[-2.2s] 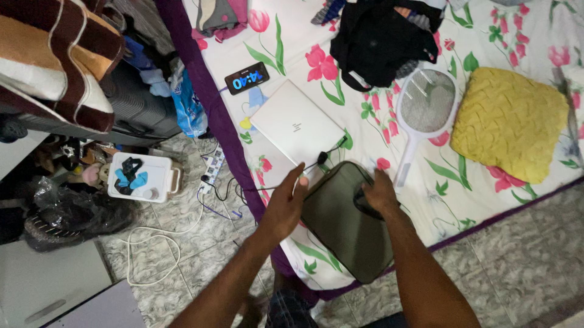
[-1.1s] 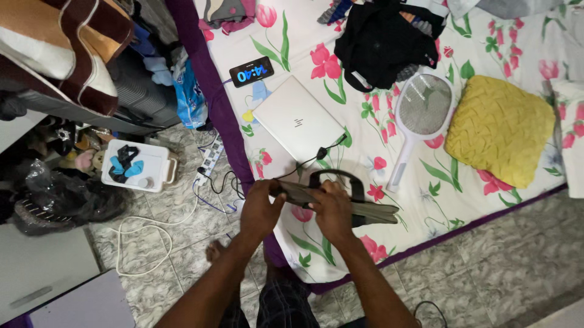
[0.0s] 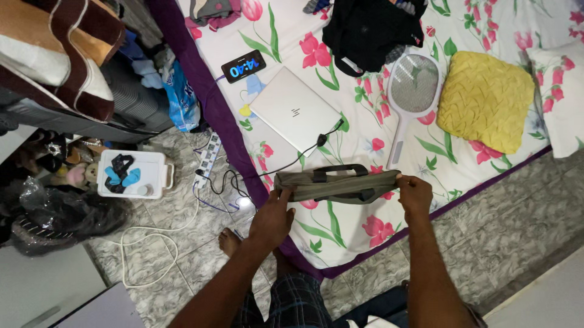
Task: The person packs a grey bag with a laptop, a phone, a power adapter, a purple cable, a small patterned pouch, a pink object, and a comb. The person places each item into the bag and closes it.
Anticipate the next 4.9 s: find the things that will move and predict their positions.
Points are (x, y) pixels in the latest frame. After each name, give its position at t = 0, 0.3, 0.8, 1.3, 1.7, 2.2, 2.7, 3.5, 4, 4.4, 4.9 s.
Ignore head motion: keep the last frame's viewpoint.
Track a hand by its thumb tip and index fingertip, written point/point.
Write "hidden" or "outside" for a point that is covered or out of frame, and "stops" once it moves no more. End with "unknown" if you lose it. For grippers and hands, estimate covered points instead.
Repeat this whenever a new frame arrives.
olive-grey laptop bag: (338, 186) (335, 190) (335, 193) (346, 185) (339, 195) (338, 184) (326, 180) (317, 170) (311, 164) (310, 169) (311, 170)
black power adapter with cord: (234, 179) (234, 179) (234, 179) (234, 179) (234, 179) (234, 179) (234, 179) (234, 179) (260, 179) (263, 185) (223, 174)
left hand: (293, 210)/(292, 184) (289, 204)/(287, 192) (282, 212)/(279, 207) (302, 206)/(297, 207) (288, 217)/(287, 215) (284, 197)/(279, 199) (278, 171)/(274, 163) (308, 193)/(312, 190) (305, 184)/(313, 180) stops
right hand: (400, 176)/(399, 182) (399, 183)/(402, 183) (396, 186)/(397, 189) (312, 209)/(312, 211) (291, 227)/(294, 226) (303, 211)/(316, 198) (303, 209)/(304, 205) (350, 118)/(347, 112) (340, 118)/(341, 117) (342, 119)/(340, 118) (322, 109)/(320, 102)

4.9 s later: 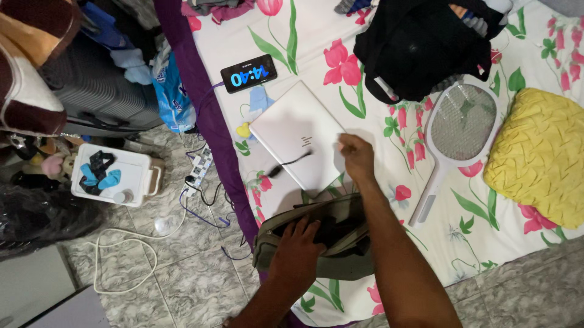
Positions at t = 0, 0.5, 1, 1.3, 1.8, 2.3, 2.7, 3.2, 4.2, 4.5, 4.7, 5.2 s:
olive-grey laptop bag: (321, 237) (315, 240) (327, 241) (329, 245) (322, 270) (314, 274) (310, 273) (316, 273) (309, 247) (308, 249) stops
silver HP laptop: (301, 138) (302, 144) (323, 127) (370, 166) (339, 257) (305, 264) (289, 250) (312, 233) (296, 247) (311, 254) (315, 263) (315, 263)
left hand: (313, 259)/(321, 252) (309, 269)/(319, 259) (308, 278)/(319, 268) (306, 286)/(319, 274) (313, 292)/(319, 284) (307, 294)/(309, 289) (298, 303)/(322, 276) (316, 284)/(339, 265) (292, 283)/(308, 263) (298, 274)/(303, 263) (295, 273)/(301, 248) (295, 273)/(294, 258)
right hand: (342, 147)/(340, 138) (326, 148)/(337, 135) (356, 140)/(366, 127) (437, 198)/(447, 193) (400, 261)/(402, 250) (368, 260)/(368, 248) (350, 248)/(353, 236) (372, 232)/(373, 226) (339, 252)/(326, 240) (344, 268)/(327, 244) (348, 273)/(337, 257) (352, 275)/(332, 252)

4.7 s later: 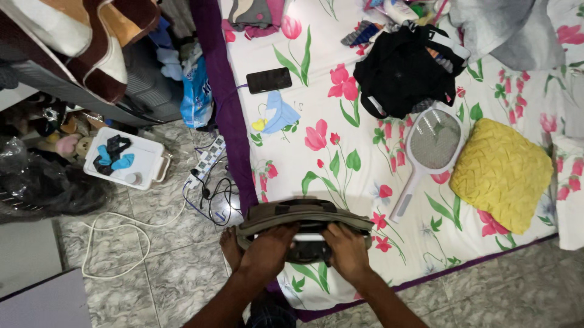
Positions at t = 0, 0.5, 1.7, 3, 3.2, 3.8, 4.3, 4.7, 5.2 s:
olive-grey laptop bag: (306, 230) (302, 232) (301, 230) (288, 170) (288, 170) (288, 170) (289, 175) (299, 179) (297, 202)
black smartphone: (269, 80) (269, 80) (269, 80) (269, 80) (269, 80) (275, 96) (325, 115) (368, 143) (355, 178)
purple charging cable: (224, 103) (224, 103) (224, 103) (234, 89) (236, 94) (242, 123) (229, 127) stops
left hand: (288, 248)/(295, 228) (285, 252)/(286, 241) (277, 257)/(293, 238) (230, 95)/(234, 76) (238, 97)/(234, 85) (245, 112)/(245, 110) (277, 161)/(278, 145) (281, 188)/(292, 187) (275, 232)/(287, 224)
right hand: (333, 254)/(325, 239) (336, 253)/(320, 233) (299, 232)/(303, 227) (265, 106)/(266, 100) (257, 101)/(260, 99) (266, 106)/(267, 109) (316, 132)/(320, 134) (355, 163)/(358, 159) (350, 200)/(352, 189)

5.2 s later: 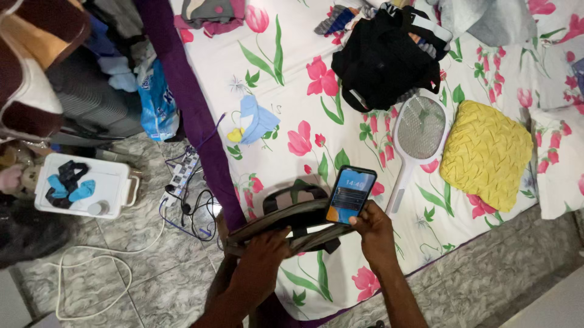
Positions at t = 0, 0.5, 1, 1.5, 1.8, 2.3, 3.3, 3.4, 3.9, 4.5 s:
olive-grey laptop bag: (292, 224) (293, 241) (301, 249) (301, 252) (295, 241) (283, 226) (233, 218) stops
black smartphone: (350, 196) (370, 227) (341, 227) (315, 227) (302, 226) hidden hidden hidden hidden hidden
left hand: (275, 265)/(286, 254) (281, 261)/(281, 227) (281, 261)/(280, 226) (285, 265)/(282, 229) (261, 260)/(244, 235) (264, 237)/(253, 209) (163, 242)/(160, 228) (159, 239)/(158, 227) (167, 219)/(164, 211) (168, 217)/(161, 206)
right hand: (348, 219)/(349, 207) (363, 246)/(363, 232) (342, 249)/(333, 232) (326, 229)/(321, 221) (317, 257)/(318, 233) (327, 216)/(319, 202) (206, 221)/(193, 210) (185, 229)/(174, 218) (172, 214)/(175, 208) (157, 208)/(162, 208)

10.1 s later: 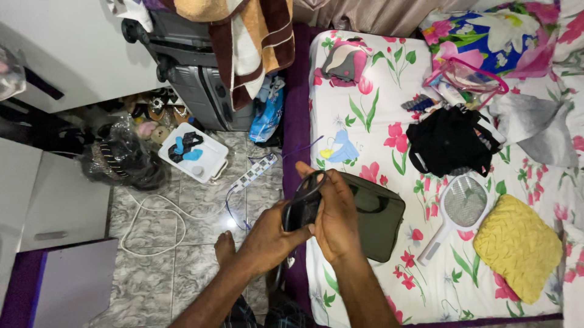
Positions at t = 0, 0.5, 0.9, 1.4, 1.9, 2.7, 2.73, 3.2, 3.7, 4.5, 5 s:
olive-grey laptop bag: (374, 217) (374, 217) (374, 217) (374, 217) (374, 217) (374, 217) (374, 217) (374, 217) (374, 217) (374, 217) (367, 229)
black power adapter with cord: (301, 205) (209, 142) (250, 186) (304, 203) (208, 147) (322, 209) (320, 210) (318, 212) (305, 211) (401, 259) (433, 279)
left hand: (311, 231)/(307, 209) (217, 138)/(243, 120) (266, 197)/(267, 176) (315, 226)/(320, 217) (214, 148)/(238, 142) (342, 224)/(331, 210) (336, 221)/(329, 212) (330, 222)/(331, 215) (323, 215)/(318, 210) (398, 290)/(399, 257) (355, 213)/(361, 205)
right hand: (322, 177)/(318, 183) (296, 239)/(290, 243) (364, 191)/(355, 206) (348, 177)/(334, 173) (329, 255)/(329, 266) (339, 199)/(331, 202) (338, 199)/(331, 204) (334, 206)/(338, 215) (357, 243)/(353, 244) (397, 253)/(383, 245) (424, 267)/(426, 262)

